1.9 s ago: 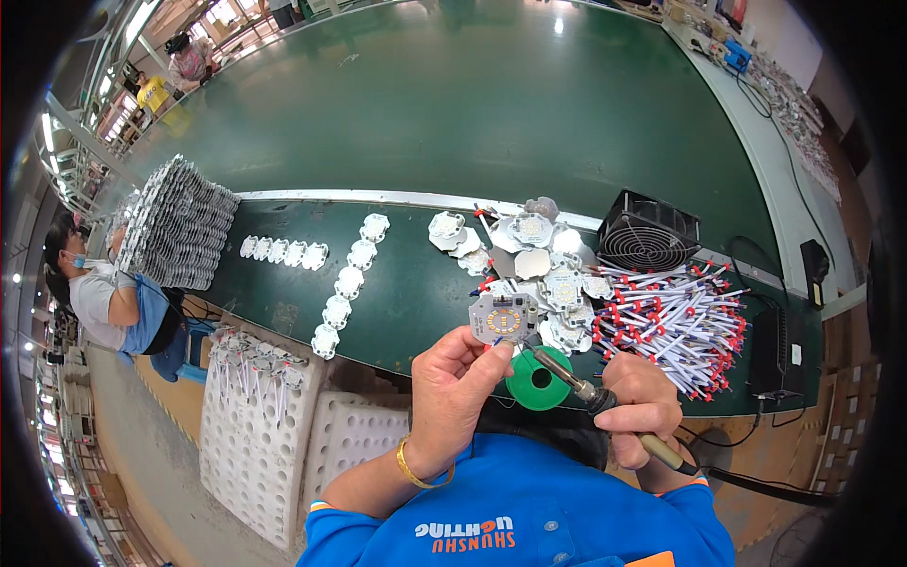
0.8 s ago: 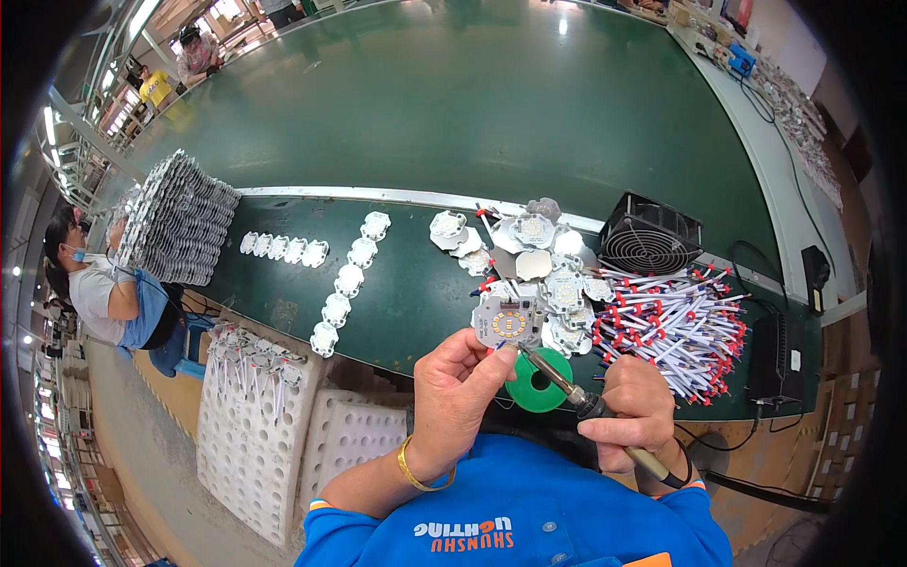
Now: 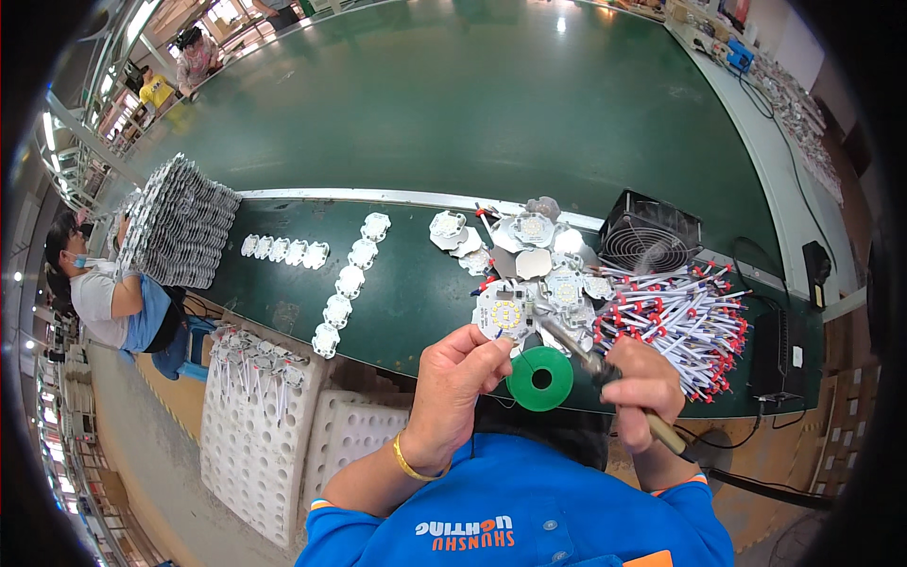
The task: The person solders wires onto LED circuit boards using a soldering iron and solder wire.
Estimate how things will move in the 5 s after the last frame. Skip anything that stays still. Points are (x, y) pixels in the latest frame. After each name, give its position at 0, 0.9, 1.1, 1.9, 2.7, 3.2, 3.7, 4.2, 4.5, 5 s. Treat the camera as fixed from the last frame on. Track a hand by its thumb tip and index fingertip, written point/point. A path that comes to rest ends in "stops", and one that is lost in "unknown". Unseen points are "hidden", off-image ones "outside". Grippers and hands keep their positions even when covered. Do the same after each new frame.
soldering iron: (608, 376) (586, 305) (585, 310) (592, 327) (582, 339) (599, 332) (604, 364) (596, 368) stops
LED circuit board with wire lead: (503, 312) (540, 306) (543, 314) (548, 323) (532, 335) (521, 329) (521, 331) stops
left hand: (502, 339)/(502, 351) (516, 324)/(513, 320) (516, 321)/(527, 311) (520, 328)/(534, 316) (506, 330)/(508, 321) (496, 321)/(497, 315) (499, 323)/(501, 317) stops
right hand: (611, 394)/(609, 385) (543, 313)/(566, 294) (547, 319)/(572, 300) (550, 334)/(580, 315) (535, 359)/(569, 333) (555, 351)/(585, 328) (614, 397)/(607, 375) (601, 384)/(592, 383) stops

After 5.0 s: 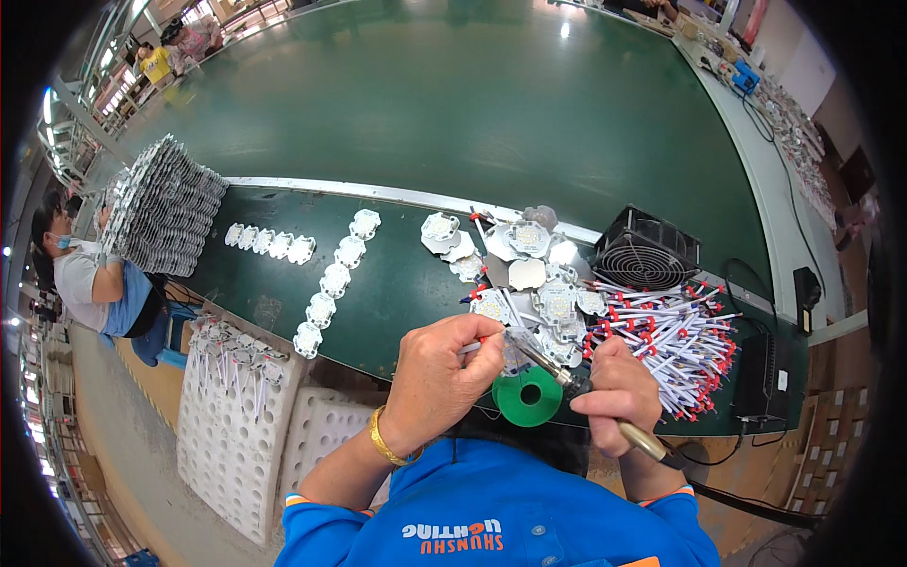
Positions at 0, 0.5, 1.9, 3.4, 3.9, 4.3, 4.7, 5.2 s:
soldering iron: (588, 390) (585, 340) (561, 320) (564, 309) (615, 271) (627, 276) (623, 287) (609, 329)
LED circuit board with wire lead: (516, 352) (514, 349) (510, 339) (523, 351) (239, 364) (209, 347) (210, 339) hidden
left hand: (494, 339)/(495, 333) (493, 334)/(493, 334) (492, 307)/(504, 334) (490, 356)/(490, 350) (236, 379)/(232, 372) (228, 370)/(225, 367) (218, 360)/(212, 354) (420, 248)/(418, 232)
right hand: (593, 402)/(583, 398) (582, 365)/(577, 346) (529, 331)/(539, 310) (540, 328)/(554, 297) (612, 281)/(607, 261) (621, 282)/(619, 262) (612, 293)/(610, 276) (592, 344)/(597, 327)

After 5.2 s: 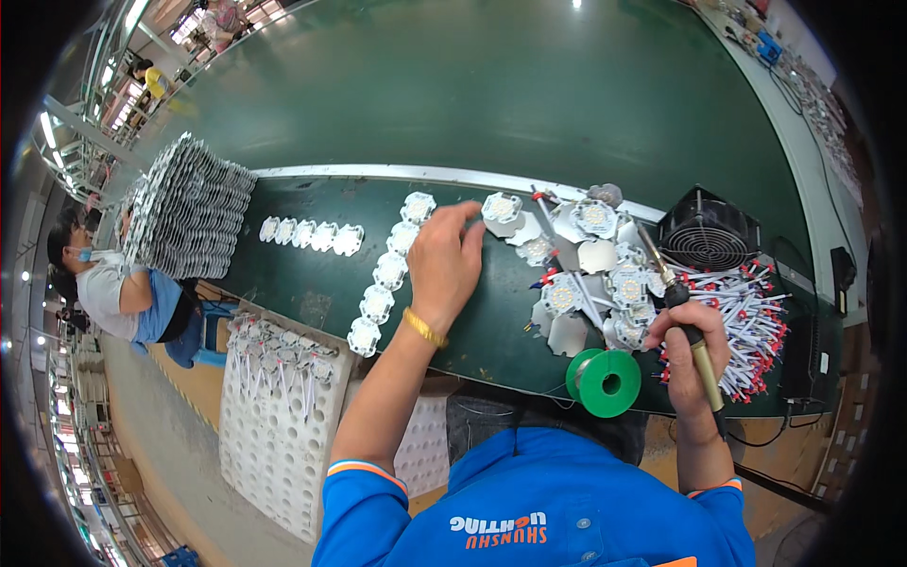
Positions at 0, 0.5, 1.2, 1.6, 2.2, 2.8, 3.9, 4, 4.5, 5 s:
soldering iron: (686, 315) (672, 312) (654, 304) (638, 293) (652, 291) (657, 297) (661, 300) (658, 301) (659, 306) (669, 297)
LED circuit board: (500, 210) (493, 216) (515, 258) (594, 308) (626, 311) (632, 318) (624, 313) (621, 315) (618, 320) (633, 319)
white wire lead with red clip: hidden hidden hidden hidden (533, 202) (513, 222) (575, 311) (577, 316) (583, 320) (586, 319)
left hand: (481, 231)/(478, 214) (498, 218)/(477, 202) (516, 258)/(507, 246) (580, 310)/(583, 277) (537, 212)/(526, 191) (514, 212)/(503, 196) (581, 317)/(577, 300) (582, 321)/(579, 305) (587, 330)/(587, 313) (591, 334)/(590, 315)
right hand: (670, 330)/(674, 313) (653, 333)/(662, 314) (631, 327)/(639, 301) (600, 316)/(619, 281) (625, 310)/(641, 286) (631, 313)/(647, 291) (631, 308)/(647, 288) (626, 311)/(639, 291) (629, 318)/(641, 300) (645, 312)/(654, 291)

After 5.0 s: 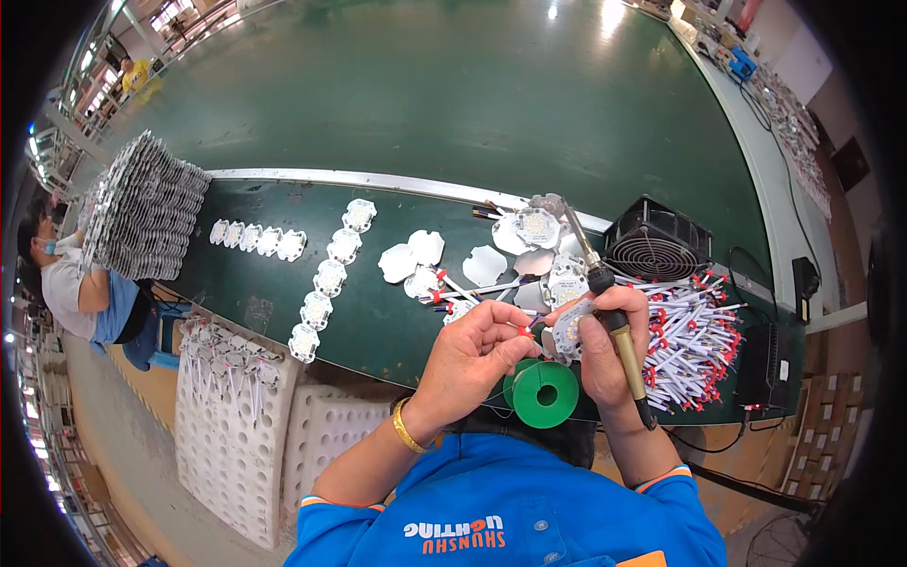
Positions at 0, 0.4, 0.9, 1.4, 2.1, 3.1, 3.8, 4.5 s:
soldering iron: (609, 309) (605, 306) (605, 309) (605, 315) (597, 308) (543, 327) (637, 346) (616, 410)
LED circuit board: (570, 330) (564, 331) (564, 333) (561, 336) (563, 328) (504, 344) (513, 318) (515, 323)
white wire lead with red clip: (522, 330) (520, 333) (520, 334) (515, 333) (504, 341) (471, 368) (483, 354) (487, 357)
left hand: (526, 345)/(525, 326) (525, 347)/(524, 328) (525, 346)/(524, 329) (523, 346)/(518, 325) (512, 348)/(504, 328) (498, 366)/(503, 357) (506, 346)/(508, 345) (514, 349)/(517, 343)
right hand: (583, 324)/(593, 302) (581, 324)/(588, 302) (576, 325)/(586, 304) (578, 330)/(590, 310) (567, 316)/(579, 294) (520, 342)/(519, 322) (619, 390)/(624, 343) (622, 433)/(612, 427)

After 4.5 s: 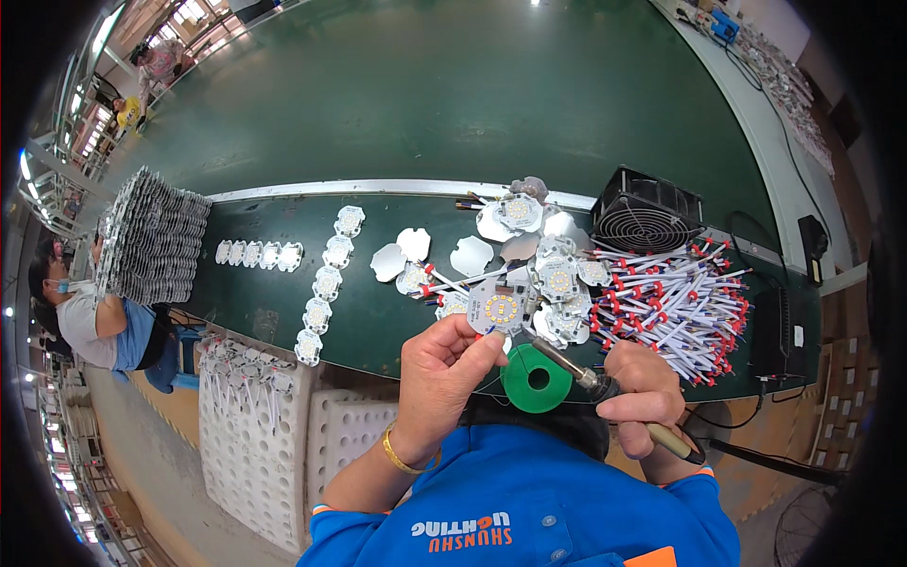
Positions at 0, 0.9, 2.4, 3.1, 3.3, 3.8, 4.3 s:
soldering iron: (607, 390) (591, 390) (565, 288) (580, 300) (583, 302) (586, 305) (584, 315)
LED circuit board: (497, 309) (500, 308) (526, 294) (530, 294) (533, 303) (541, 307) (531, 317)
white wire lead with red clip: (472, 344) hidden (494, 311) (503, 321) (505, 320) (509, 317) hidden
left hand: (498, 335)/(502, 329) (500, 335)/(502, 327) (501, 317)/(494, 305) (504, 319)/(495, 318) (504, 316)/(510, 298) (512, 323)/(519, 303) (499, 322)/(505, 308)
right hand: (615, 414)/(602, 408) (597, 408)/(584, 410) (532, 295)/(543, 282) (534, 306)/(560, 291) (538, 309)/(564, 295) (544, 313)/(570, 298) (542, 327)/(569, 307)

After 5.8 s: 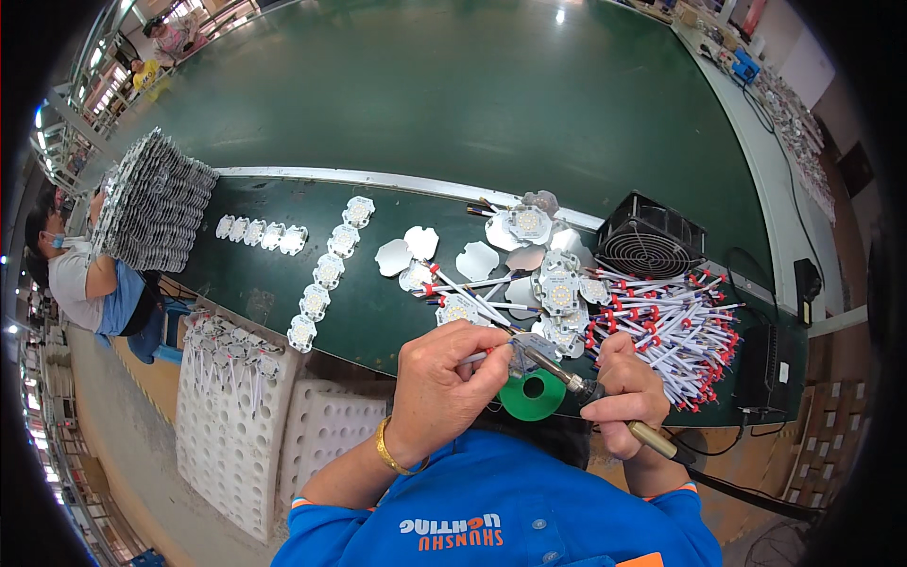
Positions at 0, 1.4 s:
soldering iron: (592, 394) (563, 323)
white wire lead with red clip: (479, 356) (506, 347)
left hand: (500, 352)/(503, 342) (511, 334)/(516, 341)
right hand: (596, 412)/(587, 415) (537, 350)/(546, 321)

